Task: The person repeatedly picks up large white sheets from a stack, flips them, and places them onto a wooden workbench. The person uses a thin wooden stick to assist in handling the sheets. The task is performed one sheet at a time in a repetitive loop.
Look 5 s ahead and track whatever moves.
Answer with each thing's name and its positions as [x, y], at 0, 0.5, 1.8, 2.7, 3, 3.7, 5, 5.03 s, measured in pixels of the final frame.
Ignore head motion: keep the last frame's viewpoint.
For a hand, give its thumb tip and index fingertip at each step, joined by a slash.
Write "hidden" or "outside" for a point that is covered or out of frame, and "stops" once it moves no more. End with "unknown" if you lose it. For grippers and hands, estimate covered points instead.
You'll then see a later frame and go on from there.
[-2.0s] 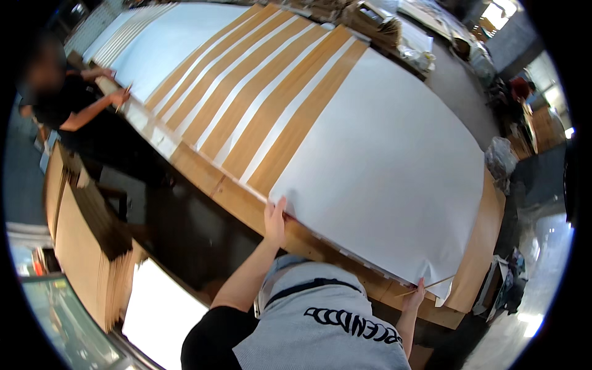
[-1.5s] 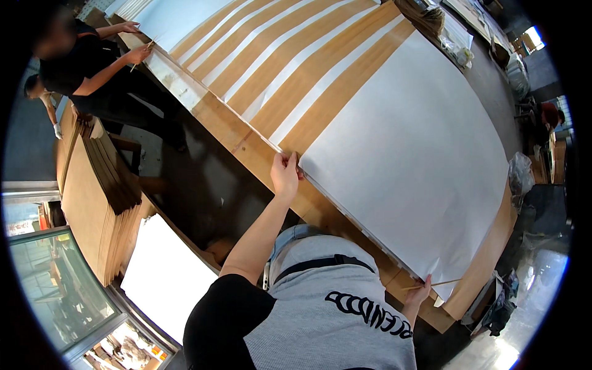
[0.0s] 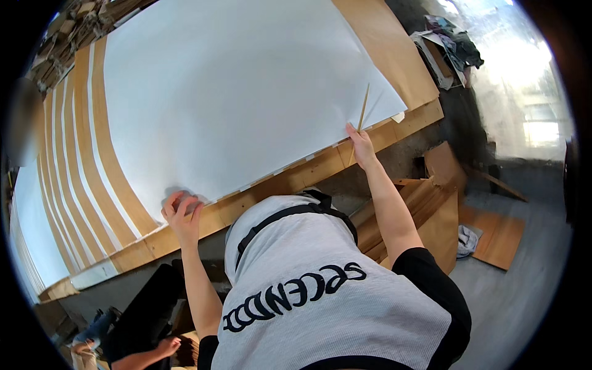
thin wooden stick: [360, 122] [369, 119] [423, 154] [395, 158] [416, 207] [426, 241] [449, 237] [449, 237]
flat gray pointed blade: hidden hidden [406, 125] [369, 134] [369, 134] hidden hidden hidden
large white sheet: [240, 92] [246, 86] [279, 58] [337, 67] stops
bunch of brown paper sheets: [104, 143] [116, 132] [151, 101] hidden hidden hidden hidden hidden
left hand: [200, 206]/[194, 203] [199, 206]/[194, 202] [287, 162]/[286, 153] [356, 168]/[356, 165] [392, 164]/[391, 163] [434, 186]/[432, 187] [445, 192]/[440, 191] [446, 191]/[441, 191]
right hand: [351, 125]/[346, 127] [359, 124]/[353, 128] [422, 148]/[420, 150] [394, 162]/[388, 161] [417, 211]/[410, 209] [426, 243]/[423, 244] [448, 238]/[448, 237] [449, 238]/[449, 236]

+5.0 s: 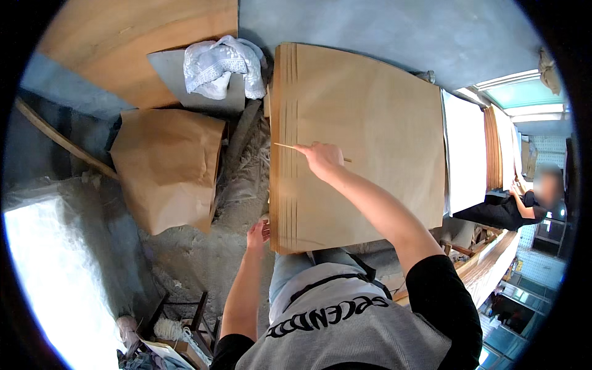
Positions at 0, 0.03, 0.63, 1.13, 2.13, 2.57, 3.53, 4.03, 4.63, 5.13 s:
thin wooden stick: [312, 152] [316, 153] [342, 158] [325, 155] [345, 156] [320, 156] [320, 171] [317, 169] [345, 168] [332, 166]
left hand: [261, 221]/[268, 222] [260, 222]/[266, 223] [243, 262]/[244, 263] [236, 268]/[237, 269] [241, 278]/[243, 279] [243, 280]/[244, 279] [241, 278]/[242, 279] [239, 273]/[240, 273] [234, 294]/[235, 295] [248, 256]/[248, 258]
right hand: [323, 156]/[312, 152] [321, 157]/[309, 153] [344, 159]/[331, 153] [331, 162]/[324, 158] [339, 158]/[332, 157] [332, 162]/[321, 158] [321, 175]/[311, 172] [320, 176]/[306, 167] [343, 171]/[332, 164] [328, 166]/[324, 167]

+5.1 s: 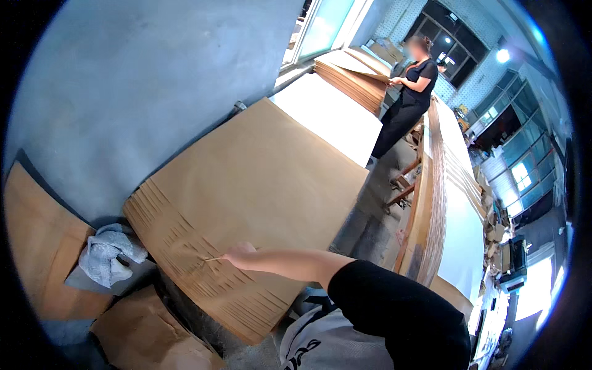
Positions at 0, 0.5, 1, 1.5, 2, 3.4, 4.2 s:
thin wooden stick: [228, 257] [230, 261] [280, 251] [281, 256] [280, 260] [297, 249] [261, 257]
left hand: [257, 360]/[259, 360] [249, 350]/[252, 349] [251, 296]/[245, 296] [255, 290]/[255, 295] [255, 292]/[256, 296] [243, 299]/[239, 301] [252, 293]/[244, 296]
right hand: [225, 261]/[224, 263] [232, 262]/[223, 261] [294, 249]/[293, 246] [294, 252]/[295, 251] [295, 255]/[295, 253] [309, 247]/[308, 246] [261, 257]/[255, 259]

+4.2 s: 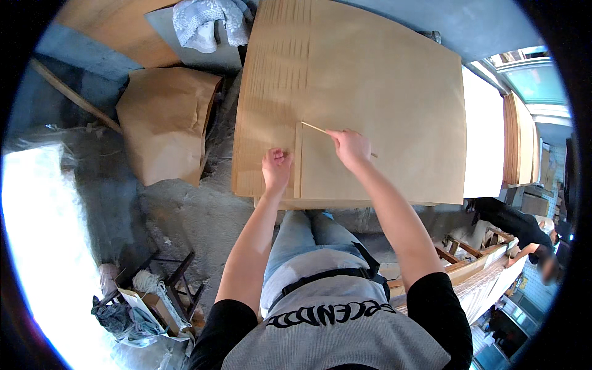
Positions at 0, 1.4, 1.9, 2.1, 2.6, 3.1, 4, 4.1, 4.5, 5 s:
thin wooden stick: [337, 138] [424, 209] [454, 213] [453, 200] [462, 195] [431, 191] [305, 177] [305, 187] [372, 207] [427, 223]
large white sheet: [485, 132] [485, 132] [485, 132] [485, 132] [499, 151] [504, 145] [412, 135] [420, 127] [435, 138] [425, 141]
bunch of brown paper sheets: [361, 106] [393, 129] [388, 126] [389, 127] [390, 123] [379, 112] [353, 113] [357, 110] [370, 125] [377, 139]
left hand: [291, 156]/[282, 151] [314, 190]/[315, 191] [304, 192]/[306, 196] [303, 193]/[304, 198] [303, 195]/[303, 198] [317, 193]/[320, 198] [330, 208]/[326, 197] [327, 205]/[324, 195] [320, 199]/[320, 198] [323, 214]/[319, 217]
right hand: [337, 139]/[330, 134] [420, 204]/[417, 209] [453, 206]/[450, 207] [451, 198]/[451, 199] [457, 197]/[456, 199] [485, 191]/[481, 189] [311, 189]/[312, 186] [313, 194]/[312, 194] [395, 196]/[389, 196] [439, 201]/[434, 202]

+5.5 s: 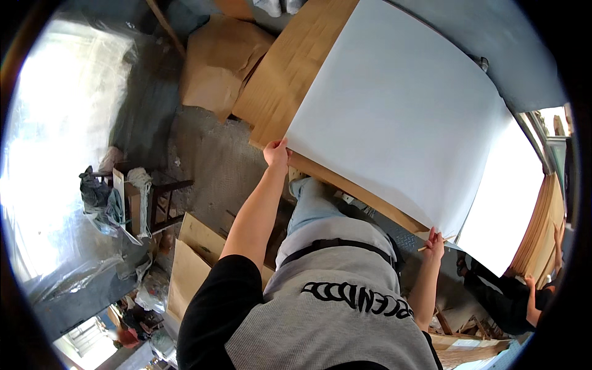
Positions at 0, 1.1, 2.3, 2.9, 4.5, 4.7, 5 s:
thin wooden stick: [437, 243] [439, 252] [417, 243] [429, 234] hidden hidden [239, 366]
large white sheet: [398, 120] [386, 135] [414, 139] [426, 143] hidden hidden outside
bunch of brown paper sheets: [379, 129] [373, 136] [395, 128] [407, 129] hidden hidden outside
right hand: [443, 232]/[438, 231] [443, 243]/[439, 244] [419, 235]/[415, 237] [424, 227]/[415, 233] unknown

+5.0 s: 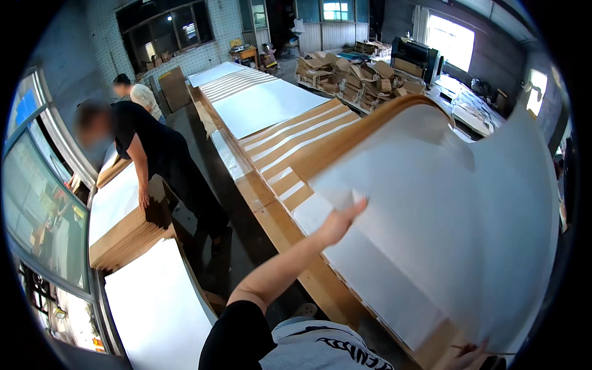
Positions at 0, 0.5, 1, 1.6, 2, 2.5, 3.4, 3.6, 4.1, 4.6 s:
thin wooden stick: [481, 351] [423, 357] [417, 357] [422, 360] [423, 360] [418, 357] [421, 359] [419, 358] stops
large white sheet: [453, 231] [408, 238] [411, 235] [402, 240] [398, 238] [399, 238] [401, 240] [399, 252] [407, 259] [399, 247]
bunch of brown paper sheets: [388, 120] [359, 188] [353, 189] [352, 191] [350, 192] [350, 189] [351, 186] [344, 191] [354, 185] [345, 189]
left hand: [362, 200]/[368, 198] [343, 249]/[346, 253] [332, 251]/[337, 249] [311, 233]/[310, 238] [309, 231]/[308, 237] [309, 230]/[309, 236] [308, 231]/[307, 235] [307, 232]/[307, 235] [304, 229]/[303, 232] [304, 232]/[302, 233]
right hand: [472, 345]/[484, 339] [430, 348]/[427, 345] [423, 349]/[419, 347] [425, 350]/[422, 347] [427, 350]/[426, 346] [425, 349]/[423, 345] [421, 350]/[421, 349] stops

